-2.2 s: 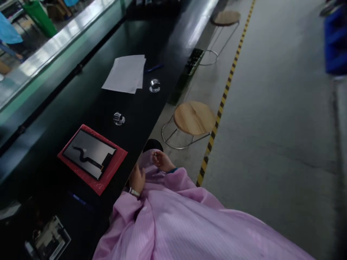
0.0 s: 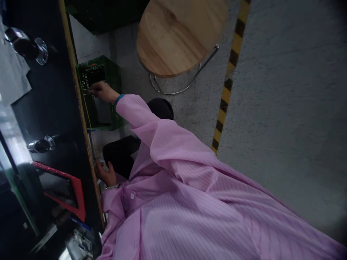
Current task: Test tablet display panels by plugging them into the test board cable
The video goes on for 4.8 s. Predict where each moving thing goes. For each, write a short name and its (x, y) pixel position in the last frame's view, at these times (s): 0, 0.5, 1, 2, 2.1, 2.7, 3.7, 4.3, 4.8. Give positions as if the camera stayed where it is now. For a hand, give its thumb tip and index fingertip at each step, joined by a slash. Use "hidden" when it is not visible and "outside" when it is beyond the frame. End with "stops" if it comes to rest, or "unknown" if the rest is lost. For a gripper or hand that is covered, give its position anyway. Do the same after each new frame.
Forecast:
tablet display panel: (55, 188) (55, 188) (55, 188) (55, 188) (55, 188) (65, 214) (85, 185) (75, 220) (72, 230)
red bubble-wrap pad: (61, 191) (61, 191) (61, 191) (61, 191) (61, 191) (66, 222) (87, 195) (73, 236) (73, 236)
orange test board flex cable: outside outside outside outside outside outside (64, 254) (67, 253) (74, 246)
left hand: (108, 161)/(96, 158) (110, 161)/(97, 157) (115, 163)/(101, 159) (79, 237)/(81, 227) (75, 238)/(77, 233) (64, 247)/(72, 239) (69, 242)/(75, 236) (71, 241)/(76, 233) (77, 235)/(81, 230)

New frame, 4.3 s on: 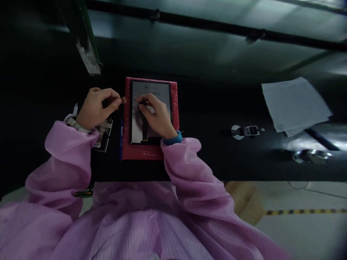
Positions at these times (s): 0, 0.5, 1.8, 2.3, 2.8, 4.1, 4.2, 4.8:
orange test board flex cable: (117, 101) (117, 110) (120, 110) (121, 110) (123, 111) (106, 112) stops
left hand: (119, 100)/(120, 104) (125, 110)/(125, 112) (129, 110)/(125, 112) (130, 110)/(126, 113) (130, 113)/(126, 114) (84, 112)/(87, 112) (87, 115)/(90, 115) (90, 115)/(95, 117)
right hand: (138, 104)/(135, 104) (134, 109)/(133, 114) (133, 107)/(132, 113) (133, 108)/(131, 113) (132, 109)/(131, 114) (143, 110)/(138, 98) (138, 111)/(134, 103) (100, 117)/(101, 118)

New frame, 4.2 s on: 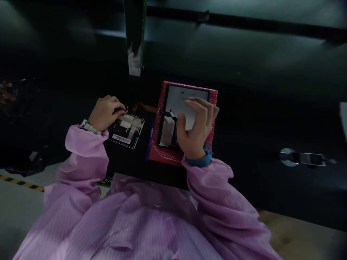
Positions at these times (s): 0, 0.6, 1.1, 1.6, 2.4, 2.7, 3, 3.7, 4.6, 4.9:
left hand: (122, 110)/(124, 110) (124, 111)/(127, 113) (124, 110)/(127, 113) (125, 109)/(127, 114) (125, 111)/(127, 114) (124, 111)/(127, 114) (124, 112)/(126, 112) (123, 112)/(126, 110) (168, 155)/(166, 141) (163, 148)/(162, 137)
right hand: (179, 114)/(175, 105) (133, 113)/(133, 115) (131, 115)/(131, 116) (132, 116)/(131, 115) (132, 114)/(130, 114) (132, 113)/(130, 114) (132, 113)/(130, 114) (131, 113)/(128, 113) (201, 151)/(202, 145) (205, 144)/(206, 139)

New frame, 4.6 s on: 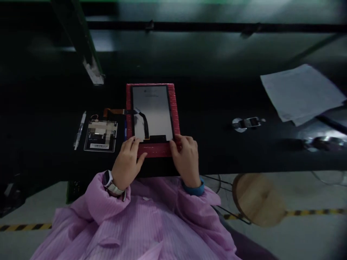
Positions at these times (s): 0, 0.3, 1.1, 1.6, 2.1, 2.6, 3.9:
tablet display panel: (152, 113) (153, 112) (130, 107) (122, 105) (124, 99) (127, 99) (128, 100)
left hand: (145, 151)/(141, 139) (140, 146)/(137, 136) (108, 149)/(111, 142) (105, 145)/(105, 146) (104, 147)/(104, 148) (105, 147)/(106, 150) (106, 148)/(107, 147)
right hand: (172, 140)/(174, 135) (172, 134)/(173, 129) (124, 136)/(119, 121) (116, 141)/(111, 117) (114, 139)/(106, 116) (115, 140)/(110, 115) (118, 139)/(115, 116)

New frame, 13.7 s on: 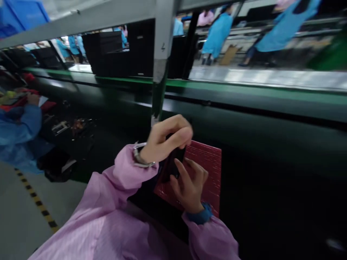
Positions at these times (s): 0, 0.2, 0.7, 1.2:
right hand: (173, 173)/(175, 159) (172, 173)/(174, 161) (170, 174)/(173, 161) (166, 175)/(176, 159)

